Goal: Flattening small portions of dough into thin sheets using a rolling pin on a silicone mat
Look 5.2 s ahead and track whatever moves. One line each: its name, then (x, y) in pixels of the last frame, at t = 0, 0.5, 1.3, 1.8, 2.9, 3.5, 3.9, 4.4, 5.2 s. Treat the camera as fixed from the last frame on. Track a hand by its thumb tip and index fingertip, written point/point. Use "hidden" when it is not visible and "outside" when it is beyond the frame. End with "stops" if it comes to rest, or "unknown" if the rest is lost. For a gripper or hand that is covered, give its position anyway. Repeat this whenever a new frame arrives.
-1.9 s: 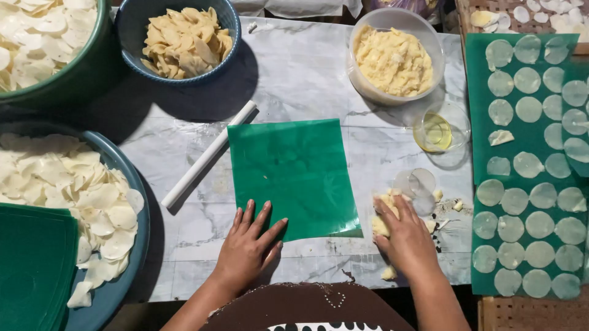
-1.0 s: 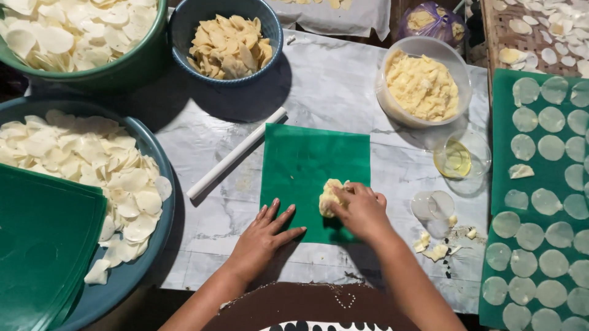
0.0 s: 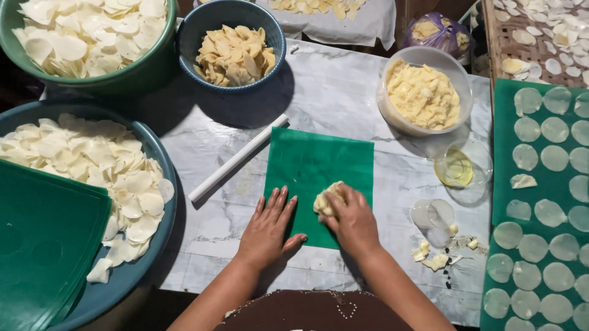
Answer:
lump of yellow dough: (329, 200) (353, 186) (330, 170) (334, 160) (323, 175) (330, 202) (324, 176) (324, 176) (332, 168)
left hand: (305, 236)/(295, 197) (306, 234)/(296, 197) (310, 234)/(303, 200) (311, 235)/(305, 200) (311, 235)/(303, 197) (314, 244)/(299, 197) (316, 240)/(299, 196) (254, 181)/(243, 154) (241, 170)/(242, 156)
right hand: (323, 219)/(326, 196) (369, 181)/(371, 167) (310, 162)/(334, 135) (324, 132)/(345, 107) (313, 145)/(333, 121) (324, 206)/(333, 191) (365, 183)/(378, 165) (454, 152)/(463, 168) (317, 194)/(324, 169)

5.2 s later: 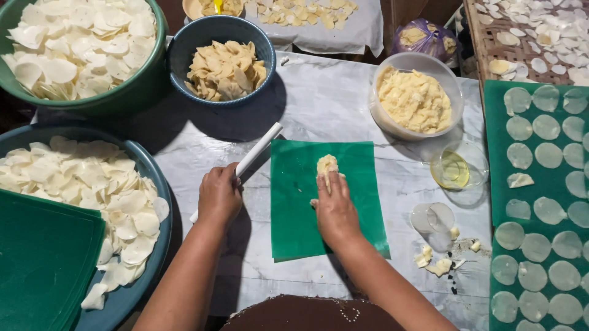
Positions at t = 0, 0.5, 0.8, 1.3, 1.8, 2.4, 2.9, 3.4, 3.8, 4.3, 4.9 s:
lump of yellow dough: (328, 177) (338, 200) (339, 208) (324, 189) (322, 187) (324, 180) (323, 184) stops
white rolling pin: (237, 172) (298, 168) (307, 166) (336, 182) (324, 178) (329, 185) (332, 186) (329, 169) (329, 170) (328, 176) (323, 179)
small square green silicone mat: (327, 199) (331, 221) (333, 227) (323, 206) (322, 212) (320, 201) stops
left hand: (237, 182)/(237, 167) (291, 175)/(298, 162) (327, 233)/(328, 198) (310, 216)/(307, 211) (308, 154)/(297, 135) (338, 248)/(351, 214) (310, 185)/(315, 162) (305, 149)/(297, 129) (300, 152)/(295, 124) (301, 159)/(296, 133) (299, 153)/(290, 129)
right hand: (314, 203)/(320, 178) (338, 177)/(345, 156) (345, 183)/(340, 167) (369, 202)/(360, 183) (334, 175)/(351, 182) (352, 178)/(362, 195) (350, 184)/(359, 193) (349, 161)/(357, 178) (351, 165)/(358, 180) (350, 172)/(357, 184) (341, 173)/(350, 184)

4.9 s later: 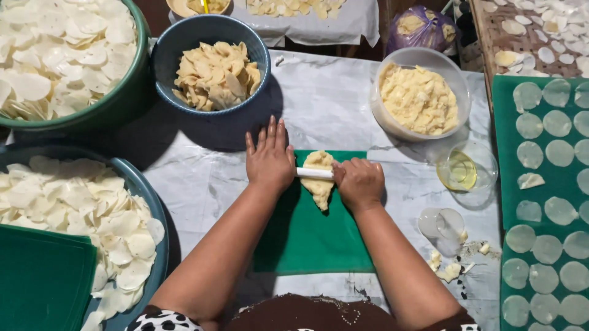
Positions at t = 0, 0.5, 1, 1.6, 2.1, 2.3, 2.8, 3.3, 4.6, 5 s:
white rolling pin: (318, 174) (319, 173) (322, 186) (316, 196) (320, 183) (322, 164) (324, 174) (319, 177) stops
left hand: (290, 147)/(280, 122) (300, 149)/(290, 121) (302, 171)/(295, 147) (292, 180)/(288, 156) (295, 163)/(290, 139) (299, 146)/(293, 121) (302, 164)/(297, 141) (300, 152)/(292, 130) (293, 161)/(287, 135) (294, 151)/(285, 126)
right hand: (336, 166)/(347, 176) (336, 161)/(360, 139) (351, 202)/(347, 178) (343, 208)/(337, 187) (347, 196)/(341, 176) (343, 178)/(345, 156) (337, 184)/(353, 162) (339, 171)/(349, 181) (337, 174)/(347, 176) (338, 163)/(348, 141)

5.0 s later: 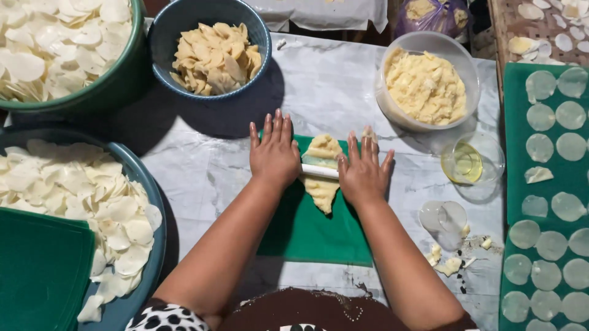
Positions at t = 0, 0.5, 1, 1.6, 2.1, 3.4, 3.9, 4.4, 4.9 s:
white rolling pin: (319, 171) (321, 167) (320, 174) (319, 184) (321, 180) (311, 178) (315, 171) (322, 171) (325, 162)
left hand: (297, 142)/(288, 117) (298, 139)/(288, 113) (297, 168)/(290, 139) (295, 172)/(290, 145) (300, 170)/(295, 143) (286, 178)/(277, 151) (298, 151)/(282, 126) (309, 143)/(299, 119) (301, 152)/(299, 130)
right hand: (340, 156)/(351, 134) (338, 150)/(355, 128) (354, 184)/(344, 166) (340, 193)/(352, 166) (340, 186)/(349, 165) (330, 194)/(338, 169) (330, 163)/(345, 138) (336, 160)/(354, 133) (345, 172)/(353, 146)

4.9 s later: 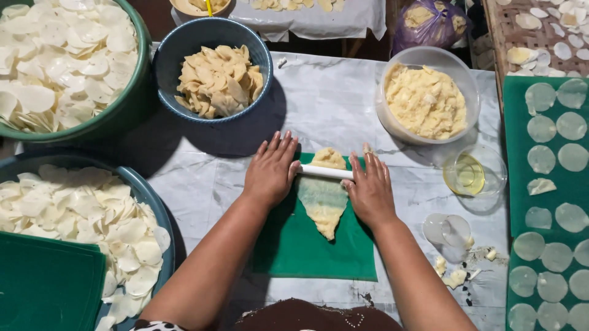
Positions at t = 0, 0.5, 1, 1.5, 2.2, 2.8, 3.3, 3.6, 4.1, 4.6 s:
lump of yellow dough: (325, 192) (324, 193) (321, 196) (324, 194) (320, 186) (318, 182) (317, 182) (319, 187) stops
white rolling pin: (323, 172) (320, 170) (317, 171) (319, 200) (318, 210) (315, 206) (312, 212) (314, 224) stops
left hand: (299, 163)/(297, 139) (298, 142)/(289, 120) (294, 144)/(286, 122) (291, 199)/(288, 171) (291, 204)/(284, 175) (282, 211)/(289, 202) (292, 195)/(285, 171) (281, 225)/(291, 208) (295, 188)/(289, 160) (295, 191)/(285, 164)
right hand: (344, 181)/(352, 154) (336, 155)/(350, 138) (333, 160)/(349, 140) (358, 210)/(348, 193) (340, 219)/(353, 193) (346, 217)/(340, 202) (332, 200)/(341, 175) (342, 232)/(340, 210) (340, 194)/(349, 174) (334, 198)/(348, 174)

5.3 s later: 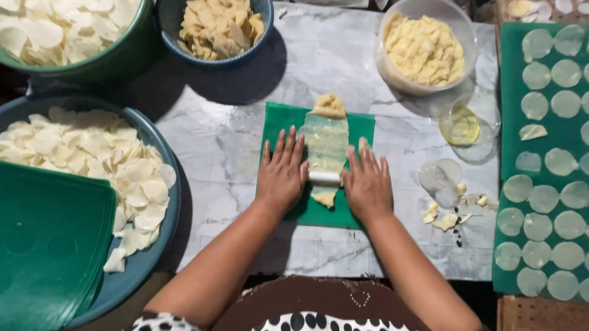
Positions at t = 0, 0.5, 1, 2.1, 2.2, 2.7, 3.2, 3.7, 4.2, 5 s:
white rolling pin: (325, 177) (324, 184) (329, 173) (332, 190) (333, 185) (332, 197) (331, 192) (333, 191) (333, 174) (334, 176)
left hand: (309, 164)/(303, 136) (310, 178)/(304, 148) (327, 219)/(299, 177) (310, 196)/(306, 170) (312, 184)/(305, 157) (296, 198)/(306, 186) (307, 197)/(306, 169) (311, 196)/(310, 169) (314, 169)/(301, 144) (317, 170)/(311, 144)
right hand: (343, 171)/(349, 150) (339, 182)/(349, 157) (307, 158)/(312, 135) (350, 197)/(352, 173) (343, 185)/(355, 158) (358, 204)/(354, 189) (345, 197)/(355, 169) (346, 197)/(354, 172) (349, 174)/(356, 146) (348, 175)/(355, 148)

